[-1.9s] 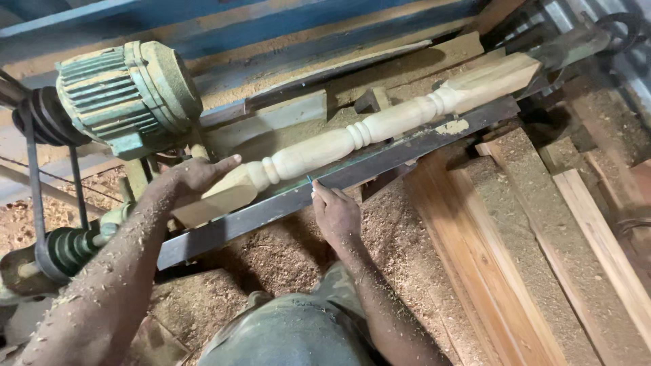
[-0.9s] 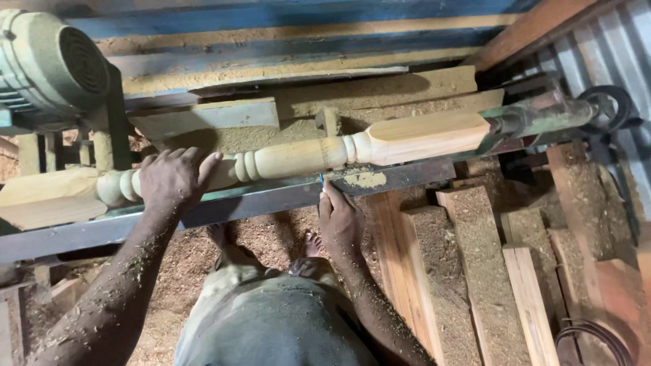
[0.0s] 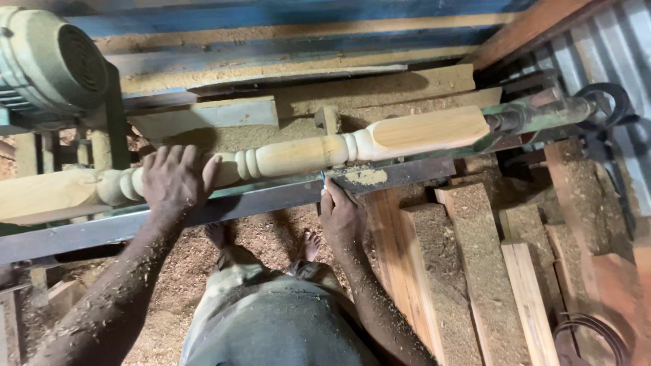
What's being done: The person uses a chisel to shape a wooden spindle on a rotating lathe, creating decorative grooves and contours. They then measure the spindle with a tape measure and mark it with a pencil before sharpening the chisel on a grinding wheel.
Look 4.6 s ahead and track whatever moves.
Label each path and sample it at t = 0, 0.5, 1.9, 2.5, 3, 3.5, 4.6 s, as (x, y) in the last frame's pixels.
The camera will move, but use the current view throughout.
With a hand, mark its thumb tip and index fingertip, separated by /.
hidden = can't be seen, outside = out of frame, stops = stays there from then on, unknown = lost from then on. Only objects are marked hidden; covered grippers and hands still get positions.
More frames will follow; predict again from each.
turned wooden spindle: (248, 164) (253, 166) (247, 166) (251, 168) (249, 149) stops
white pen with blue cap: (324, 180) (337, 182) (339, 176) (344, 179) (264, 309) outside outside
left hand: (219, 155)/(195, 159) (223, 141)/(198, 170) (220, 145)/(207, 167) (221, 150)/(206, 161) (241, 331)/(249, 311) outside outside
right hand: (327, 191)/(330, 179) (339, 196)/(342, 185) (341, 187)/(344, 175) (346, 189)/(348, 178) (282, 307)/(278, 289) outside/(44, 365) outside

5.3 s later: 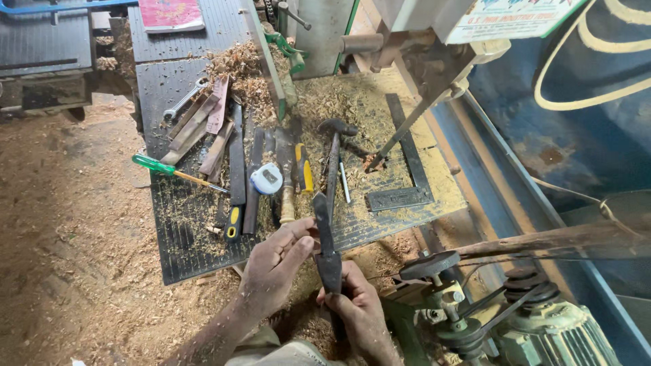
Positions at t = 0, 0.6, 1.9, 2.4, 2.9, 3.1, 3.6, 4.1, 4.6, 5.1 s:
dark flat steel chisel: (329, 259) (342, 271) outside outside outside outside (396, 239) (383, 238) stops
left hand: (304, 245)/(311, 229) (321, 253)/(334, 234) (547, 301)/(563, 279) unknown
right hand: (326, 295)/(327, 288) (339, 301)/(352, 272) outside outside outside outside (403, 250)/(391, 244) (395, 247)/(387, 243) stops

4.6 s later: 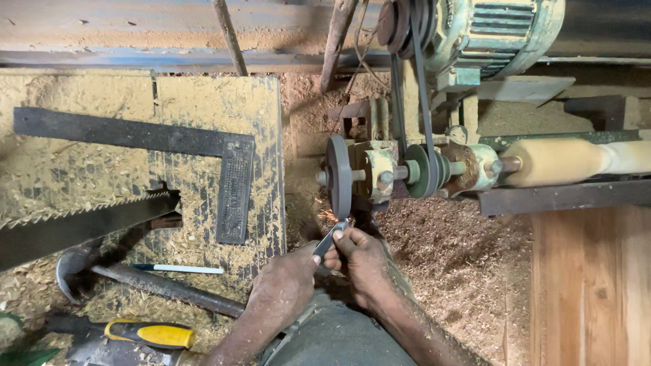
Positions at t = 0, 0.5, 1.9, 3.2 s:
left hand: (307, 270)/(314, 262) (309, 268)/(313, 269) (309, 292)/(313, 245) (314, 297)/(317, 252)
right hand: (336, 232)/(328, 241) (335, 234)/(327, 242) (330, 243)/(322, 248) (335, 250)/(326, 250)

